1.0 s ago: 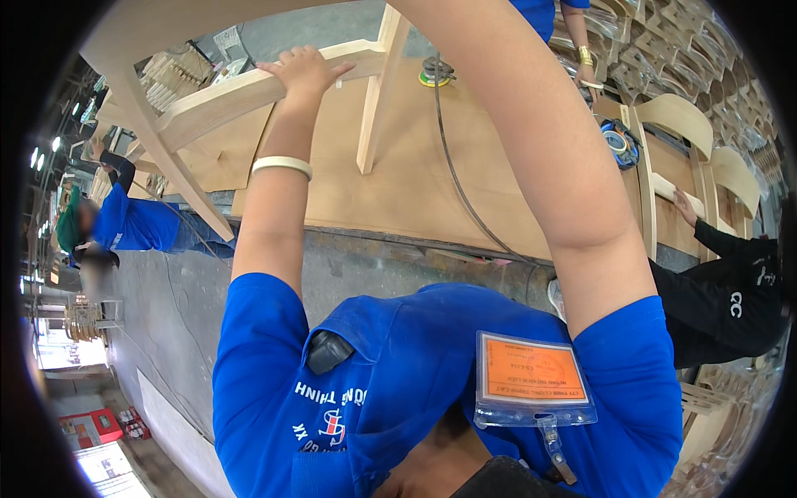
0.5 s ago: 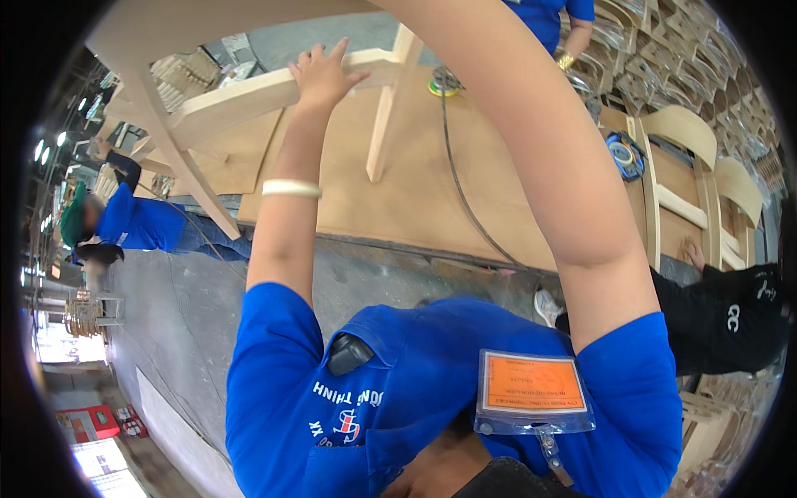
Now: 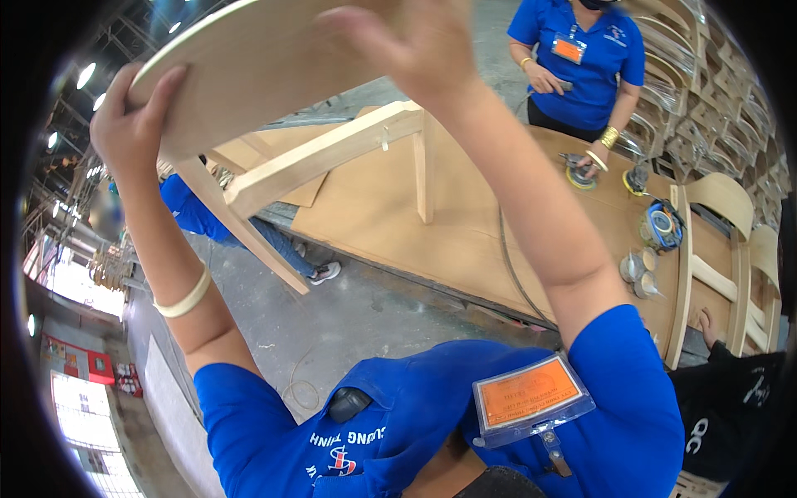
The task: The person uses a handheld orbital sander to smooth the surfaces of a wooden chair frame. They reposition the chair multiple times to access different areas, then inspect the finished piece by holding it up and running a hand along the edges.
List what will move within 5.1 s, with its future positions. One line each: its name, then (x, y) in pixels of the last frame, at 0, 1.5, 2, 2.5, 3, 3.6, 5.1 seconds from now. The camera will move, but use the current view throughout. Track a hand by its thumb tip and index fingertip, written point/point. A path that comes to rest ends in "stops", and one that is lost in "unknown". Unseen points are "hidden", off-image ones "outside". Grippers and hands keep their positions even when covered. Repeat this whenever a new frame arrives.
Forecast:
wooden chair frame: (318, 156) (366, 181) (405, 169) (429, 157) (460, 196) (472, 138) (465, 134)
left hand: (173, 71)/(148, 71) (167, 378)/(169, 354) (160, 385)/(157, 355) (140, 406)/(130, 373) (138, 383)/(133, 349) (110, 339)/(99, 299) (155, 159)/(178, 130)
right hand: (349, 34)/outside (357, 146)/(387, 113) (415, 143)/(451, 95) unknown

